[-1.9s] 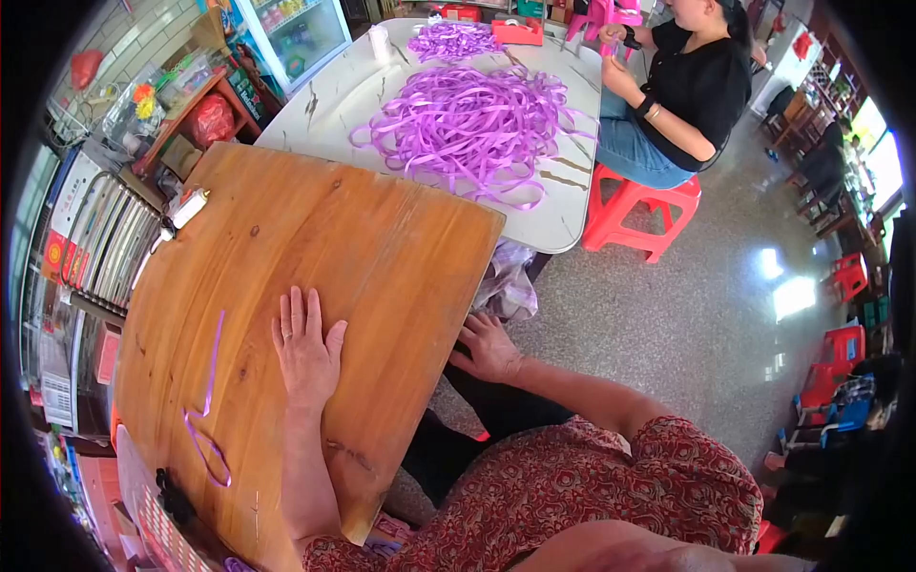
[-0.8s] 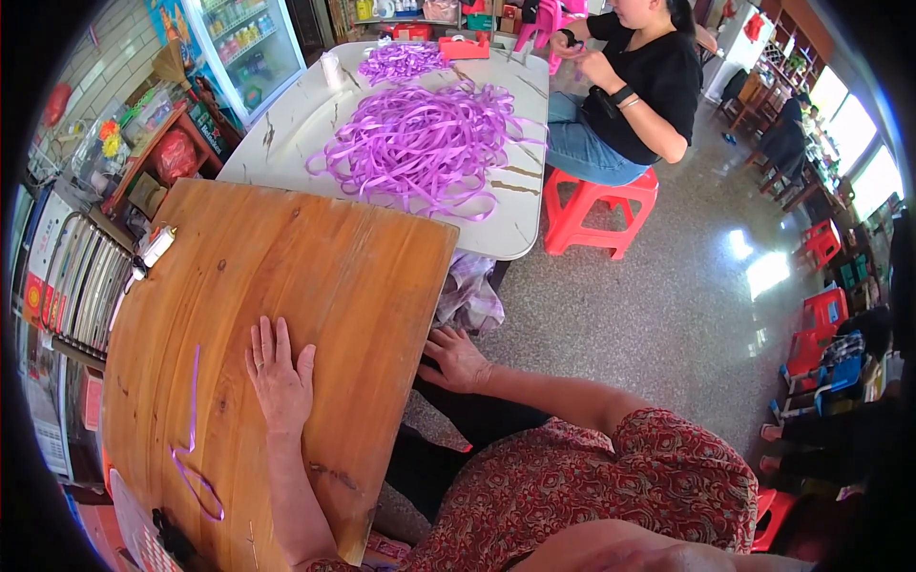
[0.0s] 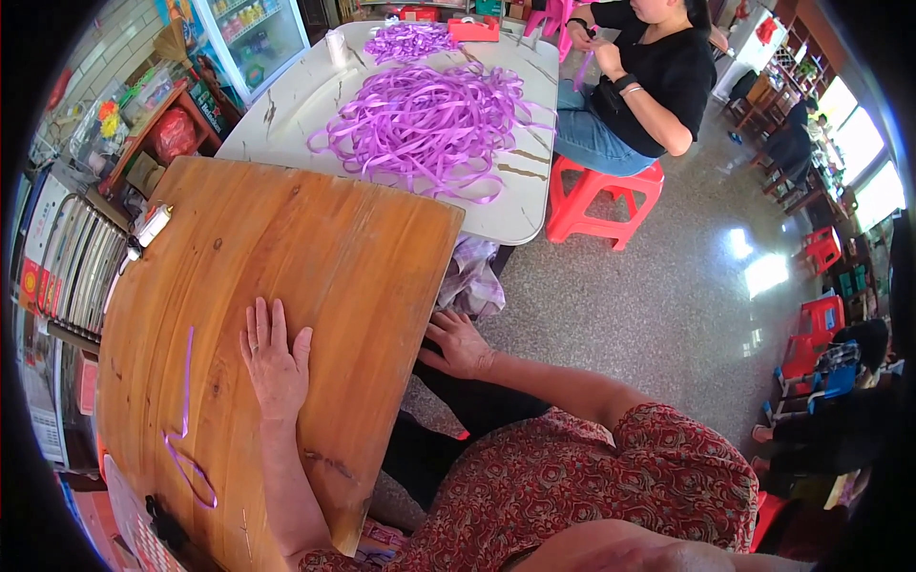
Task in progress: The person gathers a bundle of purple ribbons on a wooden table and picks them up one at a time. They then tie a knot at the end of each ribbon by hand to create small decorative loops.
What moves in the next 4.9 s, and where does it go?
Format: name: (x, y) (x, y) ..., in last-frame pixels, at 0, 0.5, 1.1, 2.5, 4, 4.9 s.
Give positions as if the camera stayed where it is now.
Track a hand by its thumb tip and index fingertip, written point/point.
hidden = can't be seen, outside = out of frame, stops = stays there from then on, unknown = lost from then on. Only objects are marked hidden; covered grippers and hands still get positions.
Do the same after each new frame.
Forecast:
bundle of purple ribbons: hidden hidden hidden (818, 206) (191, 409) (197, 431)
right hand: (421, 355)/(419, 325) (423, 354)/(421, 325) (423, 353)/(420, 323) (710, 323)/(721, 307) (356, 320)/(333, 289) (307, 268)/(306, 267)

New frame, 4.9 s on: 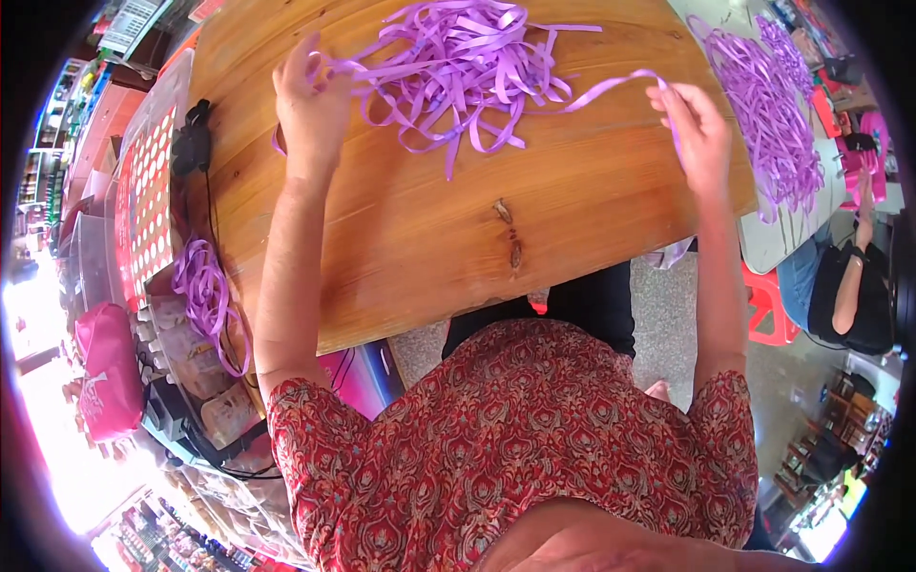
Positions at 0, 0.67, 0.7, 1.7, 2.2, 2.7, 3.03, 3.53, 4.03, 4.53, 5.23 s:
bundle of purple ribbons: (461, 60) (396, 61) (394, 61) (389, 73) stops
single purple ribbon: hidden hidden hidden hidden hidden hidden hidden hidden hidden (222, 341) (228, 306)
purple ribbon with beads: hidden hidden hidden (218, 62) outside (544, 103) stops
left hand: (347, 67)/(321, 41) (410, 122)/(398, 83) (405, 117)/(392, 80) (164, 12)/outside (488, 16)/(488, 15) (524, 45)/(513, 35) (375, 66)/(322, 40) (203, 240)/(185, 254) (206, 229)/(201, 238) (305, 141)/(243, 137) (193, 294)/(186, 295)
right hand: (668, 93)/(660, 89) (442, 18)/(440, 10) (440, 14)/(439, 6) (538, 30)/(534, 19) (544, 19)/(519, 5) (540, 38)/(516, 21) (548, 28)/(528, 18) (540, 26)/(523, 19) stops

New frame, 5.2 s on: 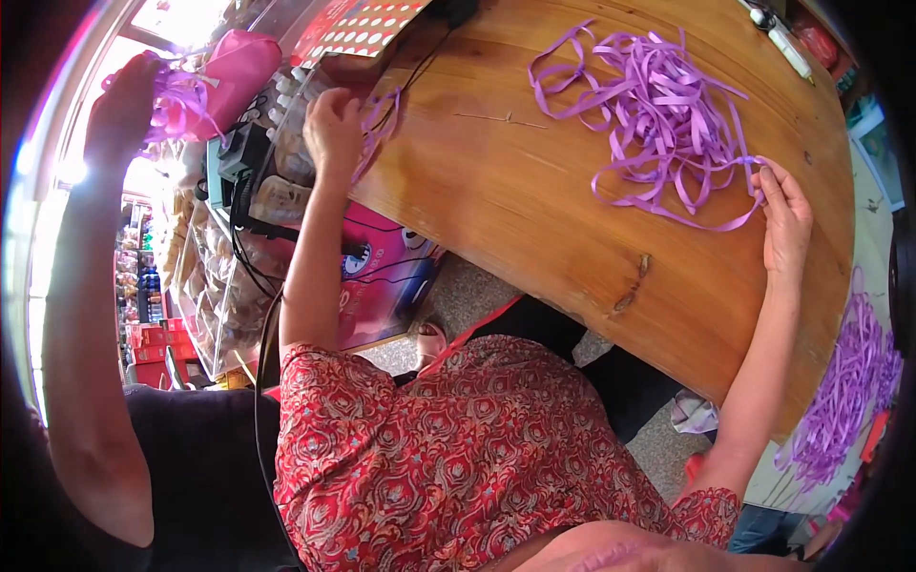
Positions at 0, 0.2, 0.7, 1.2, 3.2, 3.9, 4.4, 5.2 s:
single purple ribbon: (375, 132) (373, 132) (376, 130) (370, 140) (324, 132) (238, 100) (193, 127) hidden
left hand: (358, 98)/(350, 93) (354, 100)/(337, 96) (368, 96)/(367, 92) (374, 89)/(370, 88) (243, 52)/(248, 48) (106, 58)/(101, 56) (63, 124)/(68, 130) unknown
right hand: (764, 171)/(759, 158) (764, 174)/(758, 159) (764, 174)/(757, 160) (761, 174)/(755, 161) (754, 173)/(747, 161) (751, 166)/(743, 153) (744, 162)/(737, 149) (752, 164)/(743, 150)

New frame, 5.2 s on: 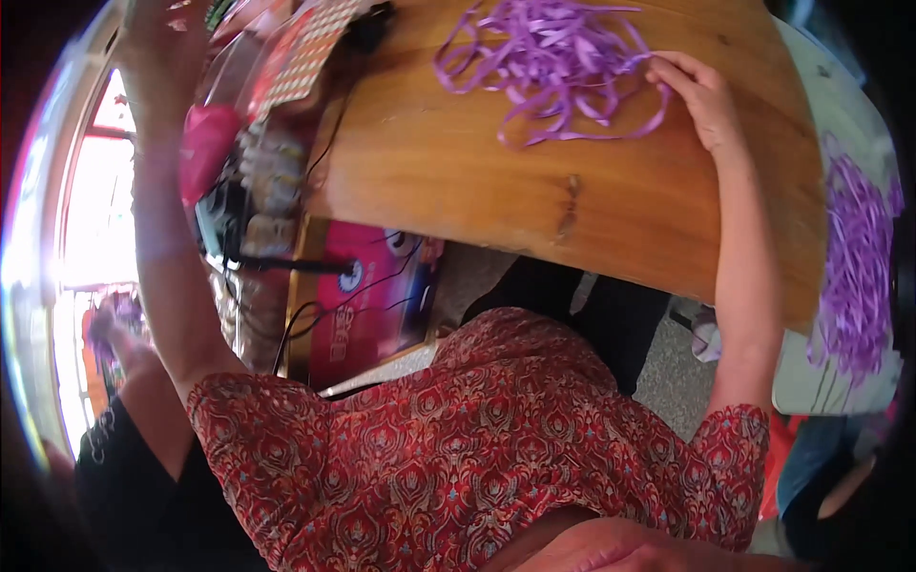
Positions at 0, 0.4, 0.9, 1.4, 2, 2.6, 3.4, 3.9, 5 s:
purple ribbon with beads: (647, 126) (660, 100) (641, 49) (651, 59) (678, 122) (699, 138) (709, 158) (710, 136) (699, 150)
left hand: outside (644, 65)/(635, 39) (569, 32)/(570, 33) (614, 56)/(614, 23) (660, 118)/(668, 113) (696, 138)/(699, 132) (699, 151)/(702, 145) (693, 139)/(697, 131) (698, 153)/(701, 153)
right hand: (659, 65)/(648, 57) (673, 64)/(656, 57) (700, 67)/(687, 62) (680, 72)/(670, 61) (701, 141)/(703, 131) (764, 188)/(766, 167) (716, 184)/(709, 165) (731, 170)/(719, 131) (704, 169)/(707, 149)

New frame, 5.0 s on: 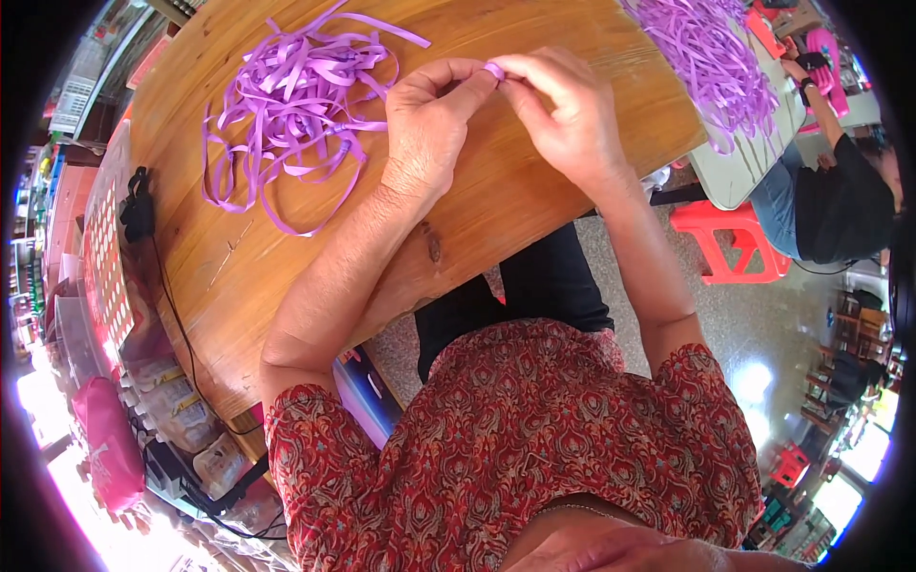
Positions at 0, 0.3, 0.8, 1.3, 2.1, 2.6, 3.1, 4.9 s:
purple ribbon with beads: (491, 70) (493, 81) (492, 71) (501, 64) (506, 70) (518, 74) (521, 73) (549, 92)
left hand: (492, 73)/(495, 71) (494, 77)/(493, 78) (497, 78)/(494, 83) (500, 73)/(499, 72) (488, 73)/(496, 65) (504, 82)/(509, 71) (507, 86)/(508, 75) (534, 104)/(540, 101)
right hand: (509, 83)/(499, 62) (525, 83)/(506, 62) (518, 82)/(514, 55) (516, 73)/(512, 64) (530, 77)/(524, 58) (528, 79)/(528, 65) (547, 79)/(550, 51) (579, 85)/(579, 56)

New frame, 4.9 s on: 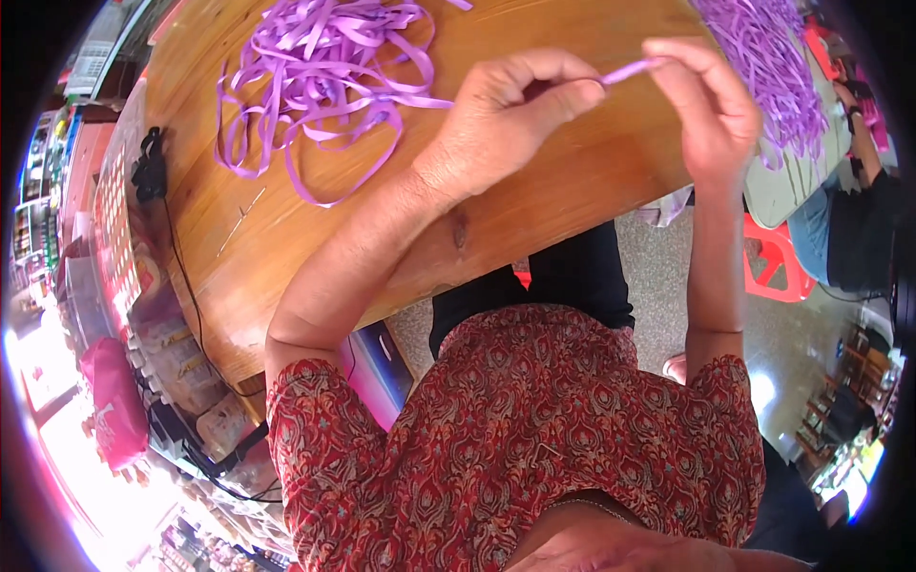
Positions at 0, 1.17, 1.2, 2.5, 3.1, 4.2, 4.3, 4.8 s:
purple ribbon with beads: (608, 79) (623, 111) (626, 117) (563, 65) (541, 137) (541, 154) (543, 155) (518, 182)
left hand: (590, 89)/(597, 87) outside (563, 17)/outside (537, 62)/(530, 58) (573, 75)/(576, 79) (586, 95)/(593, 95) (583, 95)/(590, 95) (593, 106)/(594, 101)
right hand: (643, 77)/(647, 45) (594, 34)/(573, 1) (596, 34)/(577, 2) (635, 85)/(632, 65) (622, 92)/(622, 73) (665, 95)/(665, 55) (659, 99)/(661, 59) (631, 110)/(630, 96)

